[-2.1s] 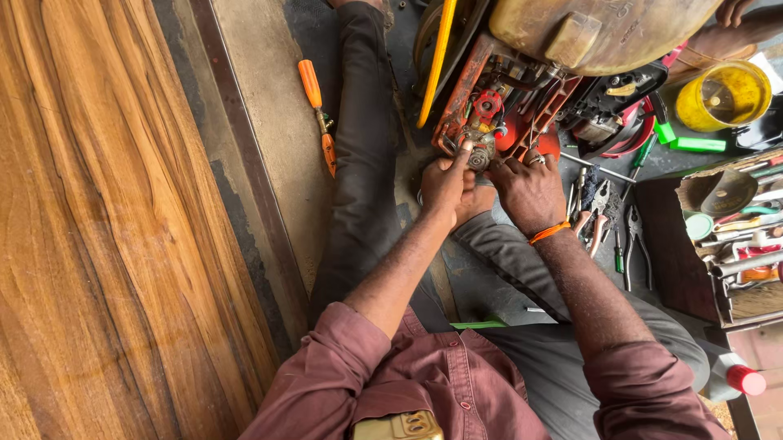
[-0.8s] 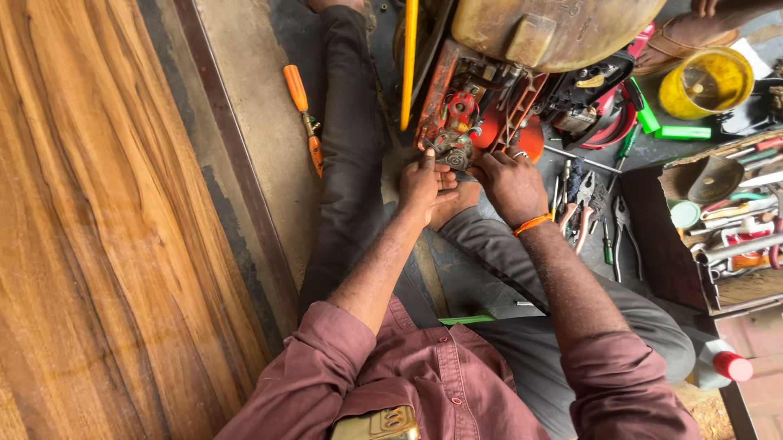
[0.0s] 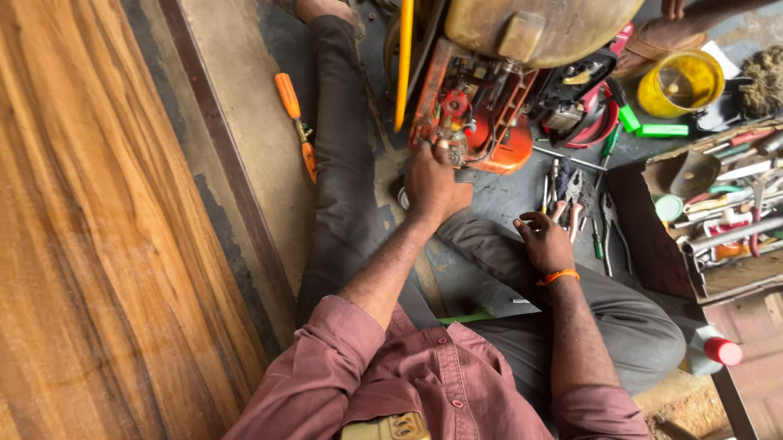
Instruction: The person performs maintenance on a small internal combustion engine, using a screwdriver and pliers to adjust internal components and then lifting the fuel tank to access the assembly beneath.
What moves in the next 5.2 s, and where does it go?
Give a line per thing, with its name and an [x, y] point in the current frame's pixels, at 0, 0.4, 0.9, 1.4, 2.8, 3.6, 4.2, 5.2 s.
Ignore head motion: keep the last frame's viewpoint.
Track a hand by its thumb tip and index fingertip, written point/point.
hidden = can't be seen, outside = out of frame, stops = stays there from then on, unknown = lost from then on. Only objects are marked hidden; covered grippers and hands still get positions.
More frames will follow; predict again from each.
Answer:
yellow backpack sprayer with red engine: [514, 49] [505, 47] [515, 38] [510, 20] [398, 70] [397, 86] [421, 67] [421, 67]
left hand: [445, 139]/[430, 140] [456, 154]/[440, 151] [438, 148]/[444, 167] [422, 156]/[432, 170] [335, 142]/[334, 138] [321, 124]/[323, 120] [324, 143]/[329, 138] [319, 150]/[325, 146]
right hand: [519, 219]/[524, 216] [512, 216]/[520, 214] [513, 217]/[520, 215] outside [642, 303]/[675, 302] [630, 307]/[652, 299] [599, 305]/[620, 300] [606, 295]/[626, 291]

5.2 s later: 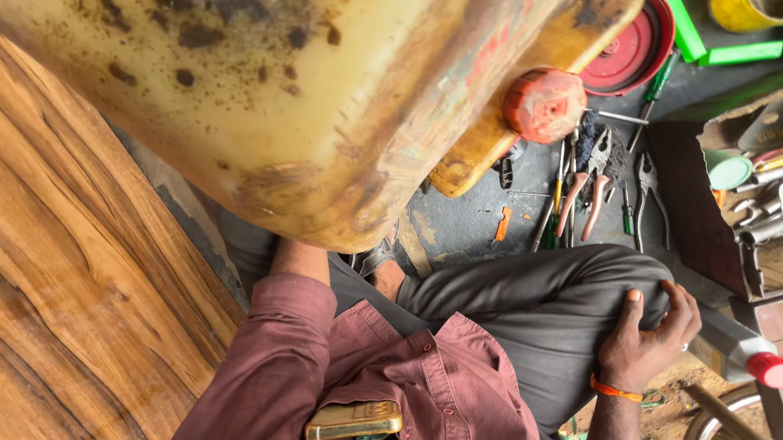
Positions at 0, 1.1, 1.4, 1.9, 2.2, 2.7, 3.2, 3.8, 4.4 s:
left hand: [311, 114]/[319, 107] [335, 119]/[339, 117] [340, 125]/[337, 128] [331, 123]/[332, 116] [319, 123]/[322, 115] [318, 93]/[326, 81] [343, 119]/[327, 107] [339, 129]/[339, 127] [345, 82]/[358, 88]
right hand: [634, 293]/[660, 288] [630, 282]/[656, 280] [629, 283]/[655, 276] [637, 281]/[664, 275] [645, 286]/[674, 275] [646, 286]/[677, 276] [651, 283]/[678, 278] [630, 276]/[656, 266] [664, 263]/[701, 257]

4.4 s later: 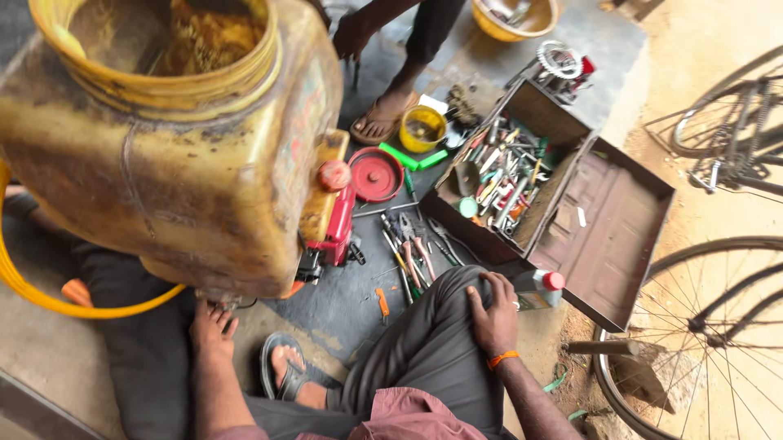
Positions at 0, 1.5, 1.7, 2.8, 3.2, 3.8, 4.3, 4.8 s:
left hand: [200, 299]/[215, 298] [210, 302]/[212, 299] [210, 302]/[212, 303] [217, 290]/[218, 297] [212, 302]/[221, 301] [212, 301]/[220, 303] [217, 302]/[219, 299] [223, 313]/[227, 300]
right hand: [470, 290]/[484, 275] [461, 251]/[456, 246] [438, 292]/[447, 261] [449, 286]/[472, 265] [450, 288]/[473, 266] [448, 291]/[471, 271] stops

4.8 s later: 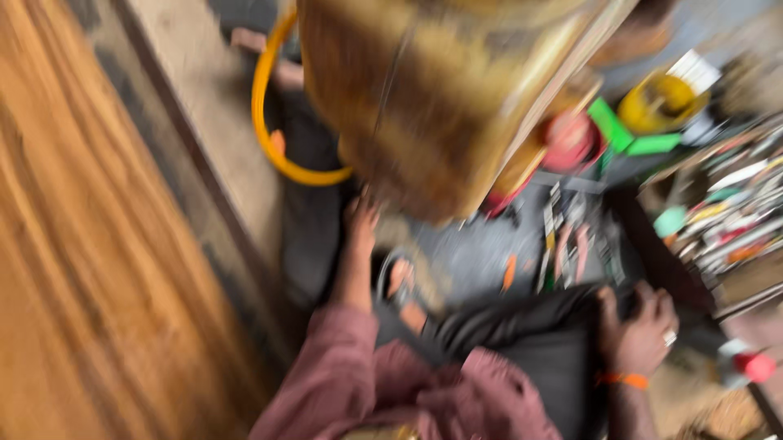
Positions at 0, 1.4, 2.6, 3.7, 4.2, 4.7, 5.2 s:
yellow backpack sprayer with red engine: [447, 86] [447, 86] [447, 86] [443, 130] [463, 45] [475, 54] [475, 54]
thin amber fuel tube: hidden hidden hidden hidden [513, 190] [542, 191] [520, 220]
left hand: [358, 200]/[364, 189] [359, 190]/[357, 183] [362, 200]/[361, 203] [376, 187]/[365, 185] [383, 136]/[367, 111] [475, 226]/[467, 207] [533, 234]/[530, 229]
right hand: [600, 296]/[637, 290] [625, 300]/[662, 294] [627, 304]/[664, 296] [470, 216]/[480, 207] [473, 208]/[477, 212] [519, 208]/[512, 214] [501, 244]/[501, 231]

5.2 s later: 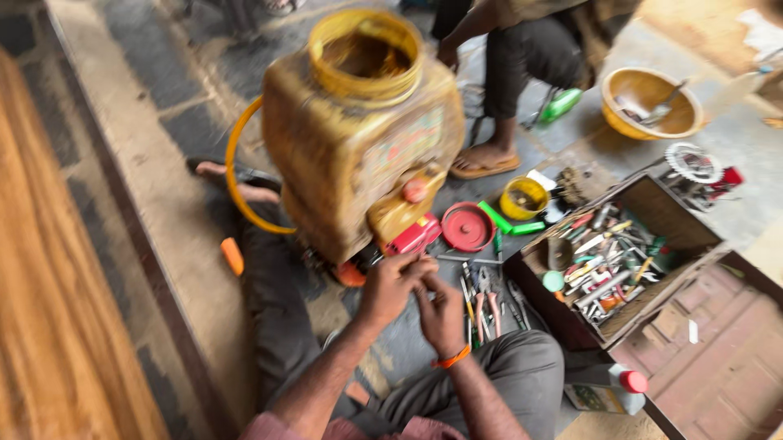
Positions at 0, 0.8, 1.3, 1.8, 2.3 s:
thin amber fuel tube: [423, 260] [386, 255] [410, 280] [401, 255] [420, 266]
left hand: [429, 264]/[430, 264] [405, 280]/[402, 268] [400, 276]/[413, 264] [395, 243]/[404, 258] [400, 270]/[405, 259]
right hand: [416, 284]/[415, 275] [398, 299]/[399, 282] [407, 294]/[405, 282] [400, 275]/[402, 264] [416, 283]/[415, 276]

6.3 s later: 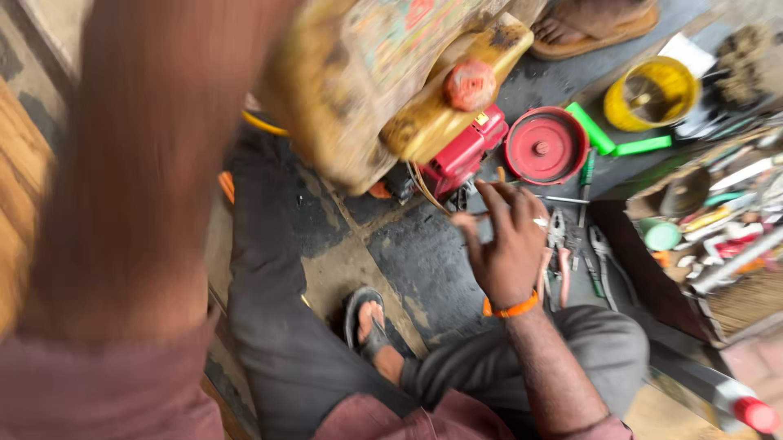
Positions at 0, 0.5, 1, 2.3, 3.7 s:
yellow backpack sprayer with red engine: hidden [360, 24] [435, 6] [366, 7] [366, 7]
thin amber fuel tube: [434, 202] [453, 188] [445, 208] [445, 179] hidden
right hand: [473, 209]/[490, 185] [487, 215]/[499, 201] [460, 248]/[467, 245] [501, 208]/[513, 184] [387, 231]/[370, 214]

